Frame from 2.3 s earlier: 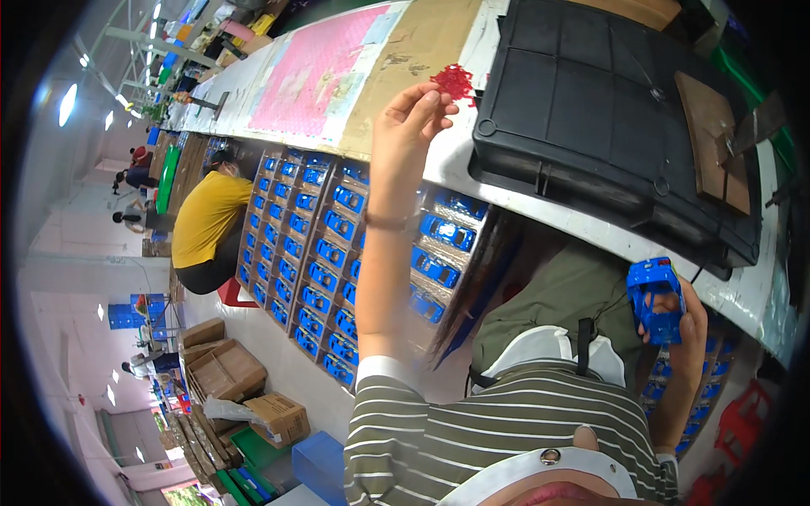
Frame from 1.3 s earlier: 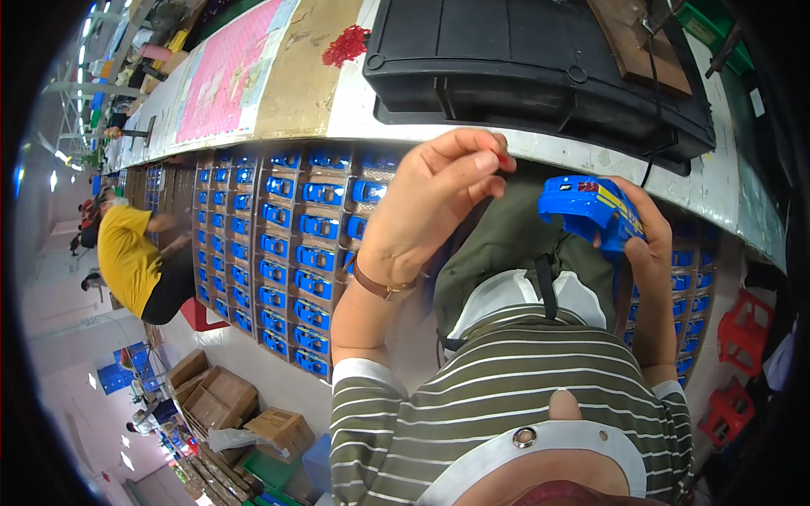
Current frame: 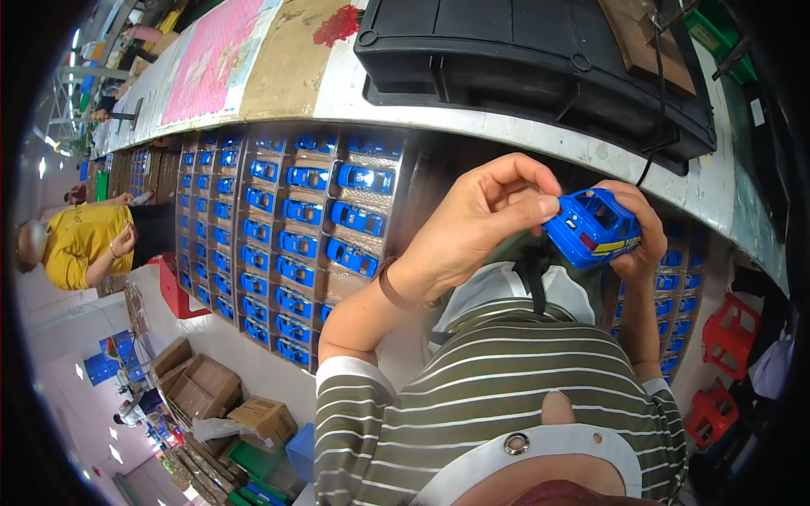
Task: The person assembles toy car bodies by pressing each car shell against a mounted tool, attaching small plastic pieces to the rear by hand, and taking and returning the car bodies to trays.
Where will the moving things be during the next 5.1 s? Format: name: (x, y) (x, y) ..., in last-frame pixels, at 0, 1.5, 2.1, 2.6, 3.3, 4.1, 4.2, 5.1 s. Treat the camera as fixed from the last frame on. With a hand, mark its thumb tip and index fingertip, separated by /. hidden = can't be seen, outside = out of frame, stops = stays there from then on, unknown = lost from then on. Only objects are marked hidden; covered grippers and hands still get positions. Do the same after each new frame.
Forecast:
blue toy car shell: (591, 228) (633, 209) (706, 189) (732, 145) (739, 141) stops
left hand: (553, 207)/(553, 190) (598, 147)/(592, 118) (666, 120)/(687, 150) (691, 92)/(701, 105) (689, 83)/(704, 100) (695, 83)/(707, 104) stops
right hand: (601, 273)/(610, 195) (609, 259)/(679, 208) (686, 215)/(745, 184) (713, 164)/(764, 122) unknown

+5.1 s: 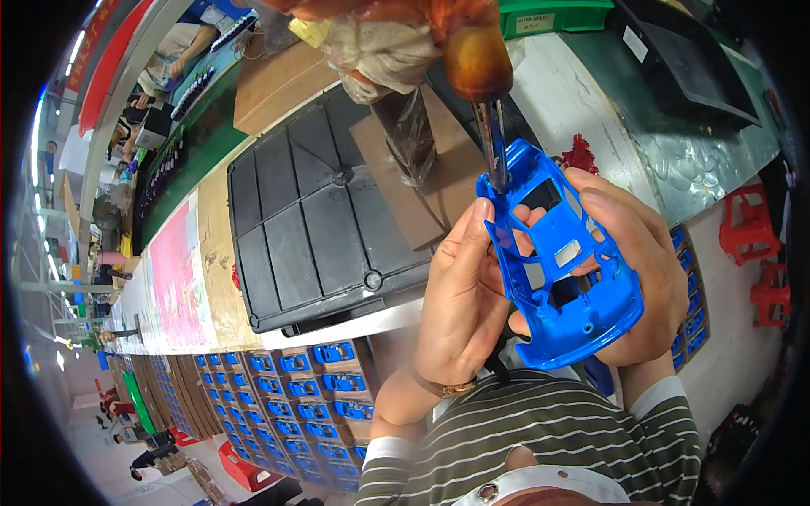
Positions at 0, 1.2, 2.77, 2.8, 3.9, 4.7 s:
blue toy car shell: (558, 256) (557, 254) (594, 316) (593, 323) (331, 481) (375, 449)
left hand: (478, 204)/(517, 202) (474, 207)/(514, 201) (459, 278)/(518, 278) (453, 285)/(520, 297) (381, 425)/(369, 436) (374, 454)/(370, 441)
right hand: (526, 298)/(580, 199) (537, 292)/(584, 187) (550, 374)/(577, 313) (546, 385)/(574, 315) (443, 438)/(396, 391) (459, 399)/(428, 374)

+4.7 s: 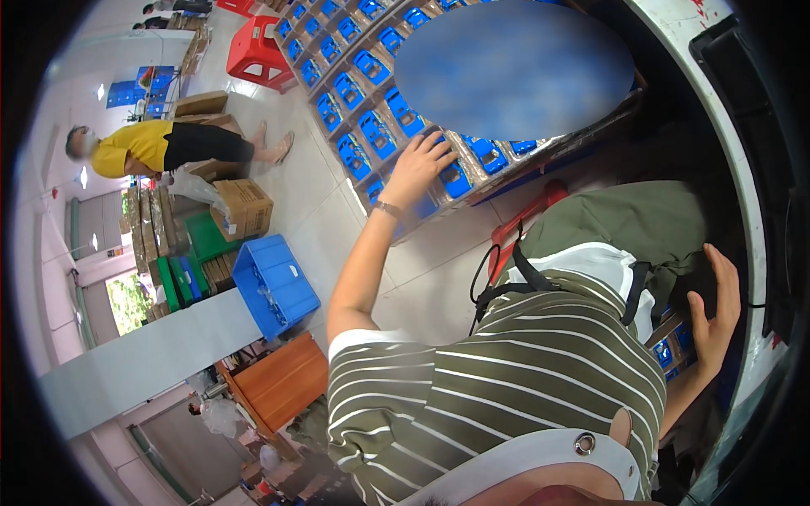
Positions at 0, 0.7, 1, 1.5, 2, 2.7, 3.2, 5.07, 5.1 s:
blue toy car shell: (421, 187) (429, 141) (568, 144) (722, 302) (718, 305) (714, 301) (710, 299) (720, 252) (720, 253)
small red plastic piece: hidden hidden hidden hidden hidden (717, 348) (715, 335) (713, 303) (713, 303)
left hand: (437, 164)/(456, 153) (409, 159)/(418, 123) (560, 135)/(565, 140) (728, 275)/(724, 296) (728, 287)/(724, 299) (726, 275)/(720, 295) (720, 273)/(716, 294) (707, 296)/(715, 291) (708, 296)/(715, 291)
right hand: (691, 292)/(713, 249) (713, 308)/(729, 289) unknown

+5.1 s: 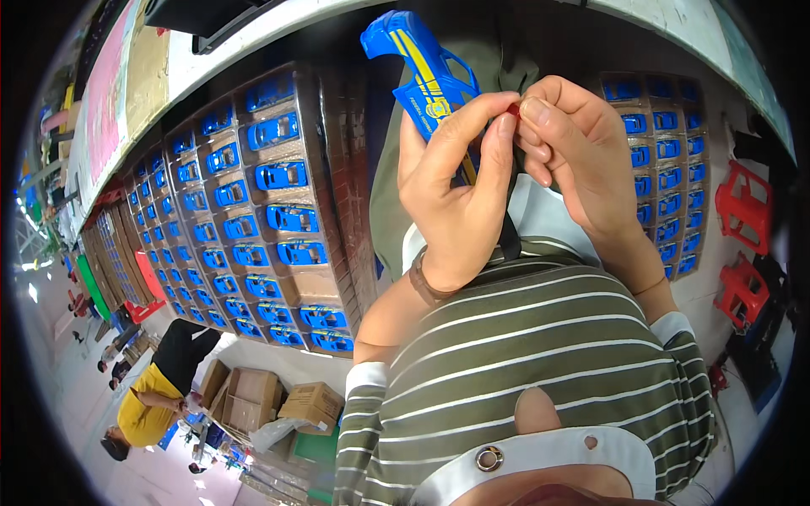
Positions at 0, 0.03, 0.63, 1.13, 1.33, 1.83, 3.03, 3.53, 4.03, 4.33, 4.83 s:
blue toy car shell: (424, 78) (424, 79) (408, 83) (392, 84) (436, 123) (467, 134) (473, 135) (512, 169) (550, 150) (617, 128) hidden
small red plastic piece: (514, 110) (513, 111) (502, 119) (499, 122) (542, 131) (511, 162) (501, 154) (513, 193) (553, 139) hidden hidden
left hand: (498, 117)/(494, 98) (497, 116)/(494, 98) (481, 118)/(493, 106) (462, 116)/(469, 93) (404, 111)/(388, 67) (411, 121)/(419, 90) (420, 125)/(428, 96) (478, 131)/(511, 116) (538, 203)/(497, 57) (611, 162)/(640, 60) unknown
right hand: (527, 105)/(516, 117) (526, 105)/(515, 118) (516, 107)/(496, 133) (509, 111)/(489, 129) (553, 122)/(543, 114) (522, 163)/(517, 148) (510, 146)/(514, 131) (534, 162)/(514, 106) (565, 161)/(564, 109) (614, 164)/(610, 94) unknown

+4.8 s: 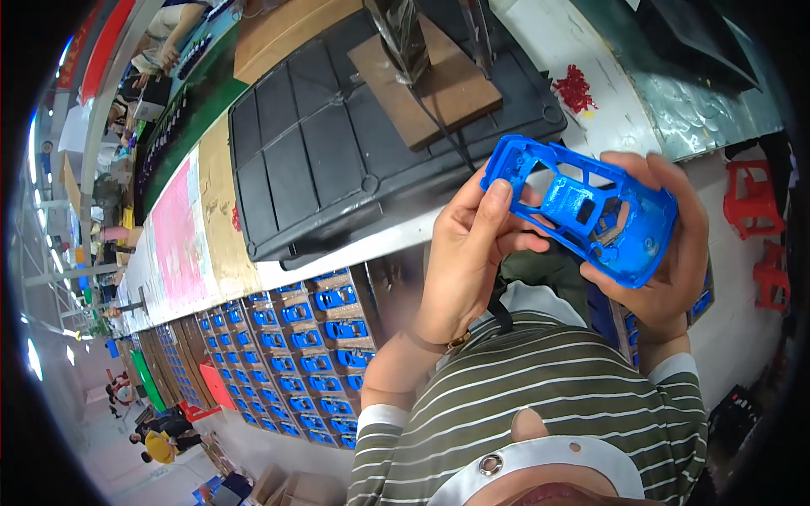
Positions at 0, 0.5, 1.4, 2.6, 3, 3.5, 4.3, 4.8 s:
blue toy car shell: (577, 209) (561, 111) (565, 104) (569, 102) (566, 102) (564, 98) (566, 90) (595, 215)
left hand: (499, 182)/(521, 160) (456, 107)/(512, 103) (461, 101)/(506, 108) (470, 104)/(506, 104) (471, 103)/(504, 101) (456, 92)/(511, 109) (467, 82)/(521, 98) (533, 203)/(526, 156)
right hand: (576, 286)/(637, 158) (563, 161)/(600, 29) (566, 178)/(636, 46) (574, 168)/(651, 50) (576, 162)/(654, 51) (573, 162)/(653, 50) (564, 137)/(637, 42) (688, 170)/(596, 142)

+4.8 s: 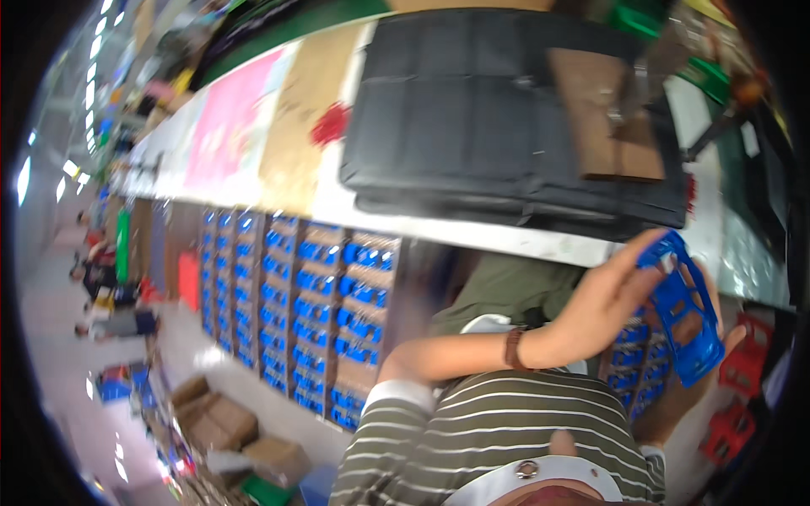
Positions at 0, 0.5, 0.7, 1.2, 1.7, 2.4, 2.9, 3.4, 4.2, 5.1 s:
blue toy car shell: (681, 307) (616, 328) (597, 322) (592, 309) (589, 306) (574, 303) (550, 333) (552, 335) (558, 343) (587, 336)
small red plastic piece: hidden hidden hidden hidden hidden hidden (551, 347) (545, 347) (570, 349) (611, 326)
small red plastic piece: hidden hidden hidden (304, 132) (307, 141) (341, 183) (512, 326) (513, 338) (531, 345) (577, 346)
left hand: (652, 277)/(656, 235) (305, 160)/(302, 150) (299, 144)/(296, 131) (303, 138)/(302, 135) (297, 133)/(300, 130) (326, 187)/(349, 185) (502, 321)/(511, 318) (501, 340)/(504, 331) (528, 348)/(531, 333) (566, 347)/(572, 341)
right hand: (748, 307)/(699, 252) (649, 334)/(598, 303) (635, 333)/(587, 294) (630, 319)/(590, 291) (626, 320)/(585, 280) (604, 339)/(574, 267) (568, 366)/(554, 295) (571, 369)/(557, 298) (574, 372)/(559, 306) (605, 361)/(563, 300)

